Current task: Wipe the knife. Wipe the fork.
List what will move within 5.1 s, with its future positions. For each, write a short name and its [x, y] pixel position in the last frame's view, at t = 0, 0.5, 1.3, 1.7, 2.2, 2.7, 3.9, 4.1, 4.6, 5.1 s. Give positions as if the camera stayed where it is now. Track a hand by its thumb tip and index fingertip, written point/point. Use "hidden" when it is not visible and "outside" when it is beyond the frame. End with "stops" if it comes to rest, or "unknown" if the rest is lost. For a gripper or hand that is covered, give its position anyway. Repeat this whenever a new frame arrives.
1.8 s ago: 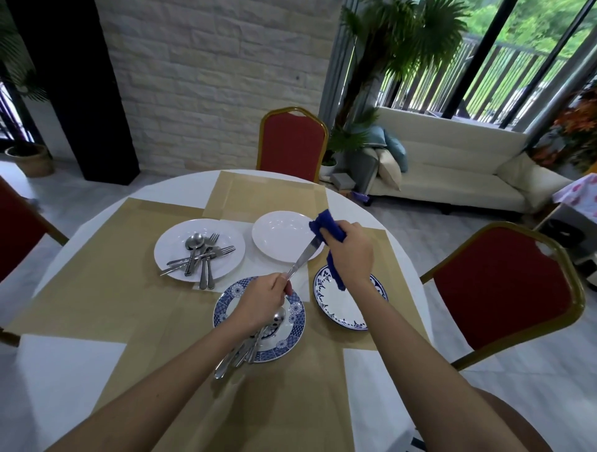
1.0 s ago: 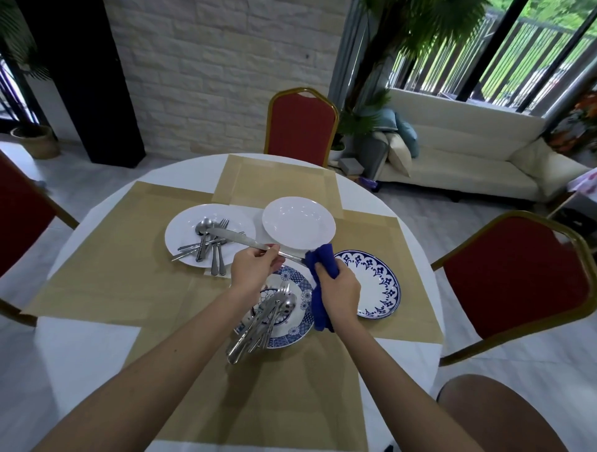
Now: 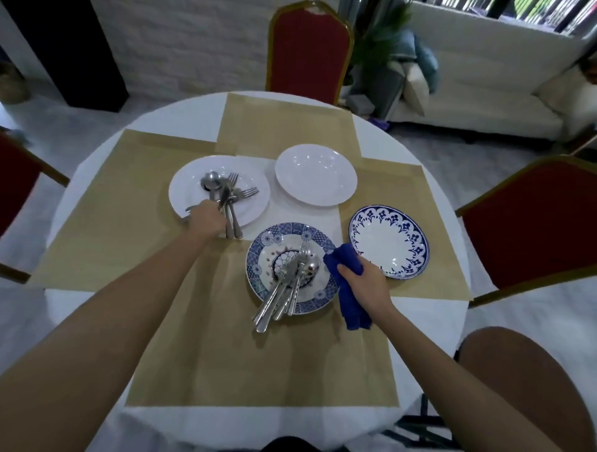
blue cloth: [348, 286] [348, 291] [353, 280] [351, 210] [391, 188] [366, 199] [376, 219] [363, 215] [394, 199] [369, 225]
silver fork: [291, 280] [291, 280] [292, 268] [329, 243] [339, 229] [342, 236] [330, 213] [352, 225] [355, 230] [353, 242]
left hand: [217, 216]/[219, 219] [217, 215]/[221, 216] [297, 272]/[290, 278] [326, 235]/[334, 256] [324, 229]/[343, 252] [332, 231]/[338, 241] [321, 221]/[329, 223] [335, 225]/[347, 230] [335, 233]/[347, 243] [340, 236]/[346, 250]
right hand: [341, 265]/[341, 268] [343, 270]/[343, 276] [358, 248]/[347, 253] [349, 214]/[343, 199] [393, 183]/[388, 170] [361, 201]/[356, 190] [375, 198]/[382, 177] [352, 213]/[349, 199] [393, 181]/[391, 172] [362, 213]/[360, 200]

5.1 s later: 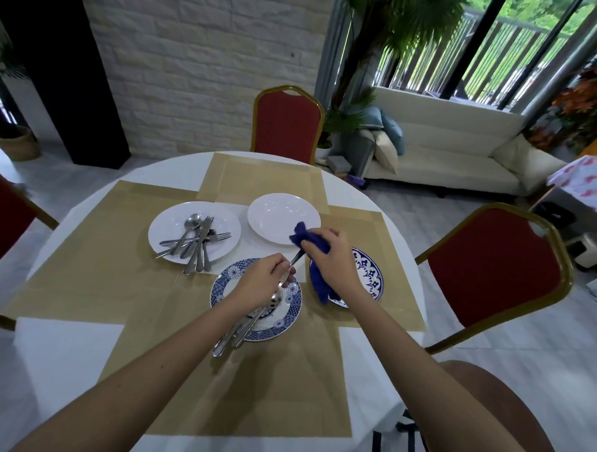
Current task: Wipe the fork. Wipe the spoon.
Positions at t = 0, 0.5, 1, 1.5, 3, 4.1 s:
blue cloth: [312, 252] [324, 262] [295, 289] [309, 291] [305, 329] [315, 226]
silver fork: [292, 263] [280, 247] [206, 245] [184, 231] [192, 240] [192, 240]
silver spoon: [260, 312] [260, 312] [260, 312] [260, 312] [260, 312] [295, 254]
left hand: [286, 260]/[291, 272] [267, 245]/[273, 248] [216, 251]/[221, 247] [182, 245]/[179, 250] [245, 310]/[243, 296] [288, 253]/[297, 266]
right hand: [306, 241]/[305, 232] [323, 237]/[326, 237] [290, 260]/[290, 266] [301, 272]/[294, 280] [296, 308]/[294, 307] [312, 230]/[308, 225]

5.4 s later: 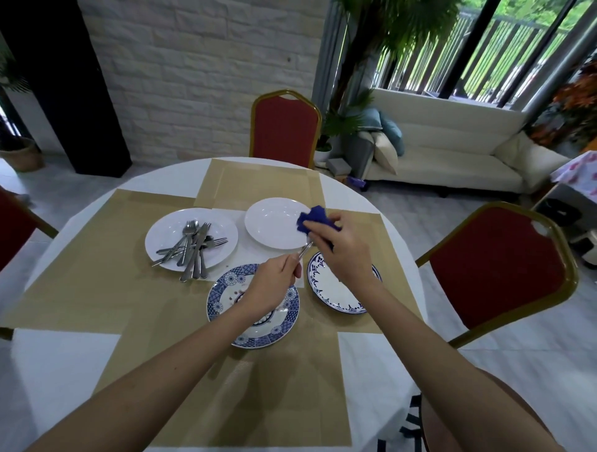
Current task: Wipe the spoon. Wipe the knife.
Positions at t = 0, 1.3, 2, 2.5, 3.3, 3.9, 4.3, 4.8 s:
blue cloth: [316, 224] [316, 241] [328, 237] [317, 245] [333, 266] [302, 261] [298, 290] [300, 313]
silver spoon: [302, 251] [304, 255] [299, 261] [293, 273] [298, 270] [282, 266] [226, 247] [172, 247]
left hand: [296, 250]/[298, 277] [301, 255]/[311, 261] [303, 264]/[297, 281] [298, 267]/[308, 284] [295, 272]/[298, 290] [276, 259]/[287, 268] [224, 253]/[231, 258] [177, 250]/[167, 250]
right hand: [313, 231]/[308, 222] [309, 245]/[305, 232] [323, 228]/[320, 217] [307, 250]/[306, 238] [320, 246]/[320, 234] [294, 258]/[293, 246] [292, 274]/[293, 257] [293, 296]/[290, 290]

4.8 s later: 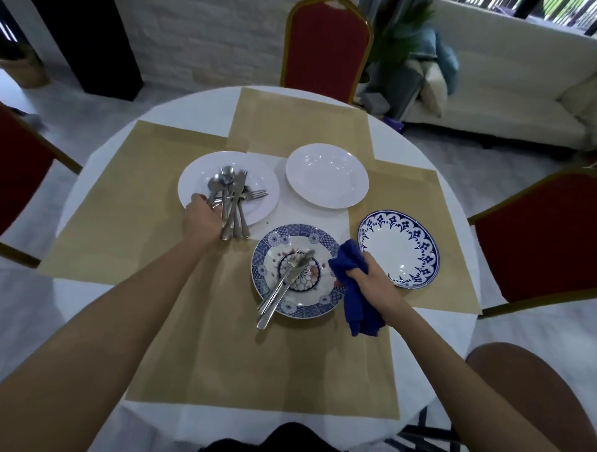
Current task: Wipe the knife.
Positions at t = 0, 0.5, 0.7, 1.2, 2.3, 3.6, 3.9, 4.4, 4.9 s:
blue cloth: [355, 289] [362, 285] [366, 284] [338, 286] [349, 253] [363, 256] [352, 281] [352, 305] [345, 287]
silver table knife: [281, 284] [281, 284] [281, 284] [285, 284] [319, 281] [280, 257] [228, 211] [223, 209] [224, 201]
left hand: [217, 205]/[204, 203] [262, 248]/[263, 235] [282, 278]/[280, 268] [284, 289]/[277, 277] [323, 269]/[331, 278] [279, 254]/[293, 258] [226, 223]/[241, 230] [222, 225]/[217, 220] [290, 291]/[280, 286]
right hand: [348, 270]/[345, 262] [356, 272]/[348, 264] [363, 274]/[363, 263] [337, 304]/[340, 273] [353, 271]/[343, 242] [368, 257]/[359, 233] [356, 280]/[348, 256] [354, 301]/[348, 278] [349, 288]/[346, 264]

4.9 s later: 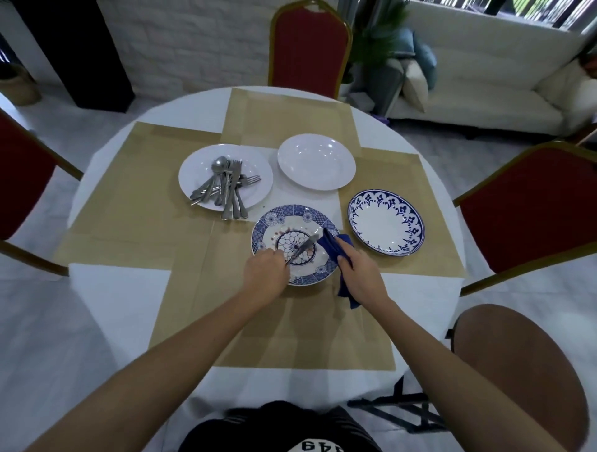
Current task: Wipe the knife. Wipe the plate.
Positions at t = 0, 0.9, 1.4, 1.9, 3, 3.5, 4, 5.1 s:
blue cloth: [338, 253] [317, 215] [338, 213] [320, 258] [321, 232] [312, 221] [273, 240] [313, 140]
silver table knife: [290, 260] [282, 241] [283, 238] [233, 191] [241, 188] [241, 188] [241, 188] hidden
blue floral-rimmed plate with center medallion: [296, 245] [296, 245] [296, 245] [296, 245] [296, 245] [305, 235] [286, 218] [325, 186]
left hand: [288, 260]/[279, 258] [279, 233]/[283, 253] [278, 241]/[289, 247] [236, 207]/[237, 207] [268, 259]/[252, 247] [288, 240]/[276, 231] [250, 206]/[251, 200] [275, 161]/[291, 156]
right hand: [341, 254]/[337, 233] [321, 226]/[313, 201] [339, 214]/[339, 193] [323, 259]/[318, 239] [326, 228]/[326, 213] [312, 241]/[316, 216] [294, 251]/[275, 244] [308, 166]/[312, 130]

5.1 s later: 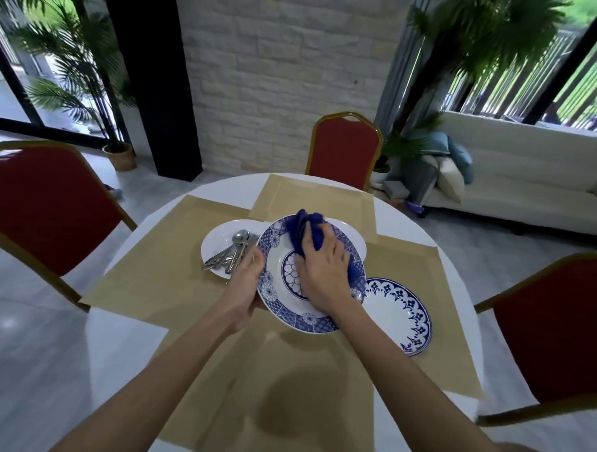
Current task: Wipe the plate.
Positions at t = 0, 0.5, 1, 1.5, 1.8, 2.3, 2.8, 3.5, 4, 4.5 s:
blue cloth: [306, 231] [295, 262] [299, 264] [332, 261] [368, 243] [321, 205] [302, 207] [329, 211] [320, 250] [352, 275]
blue floral-rimmed plate with center medallion: [309, 274] [291, 247] [291, 240] [295, 238] [308, 239] [306, 256] [302, 273] [299, 245] [291, 234] [319, 262]
left hand: [262, 248]/[279, 245] [253, 231]/[266, 228] [253, 223]/[265, 224] [259, 205]/[273, 210] [250, 216]/[271, 229] [261, 213]/[279, 229] [266, 222]/[284, 232] [256, 208]/[268, 210] [240, 209]/[261, 209] [319, 267]/[305, 266]
right hand: [298, 253]/[307, 223] [307, 281]/[296, 251] [307, 278]/[302, 257] [315, 265]/[315, 255] [359, 222]/[355, 215] [317, 224]/[312, 201] [305, 224]/[296, 202] [338, 217]/[334, 199] [328, 269]/[314, 247] [353, 232]/[337, 252]

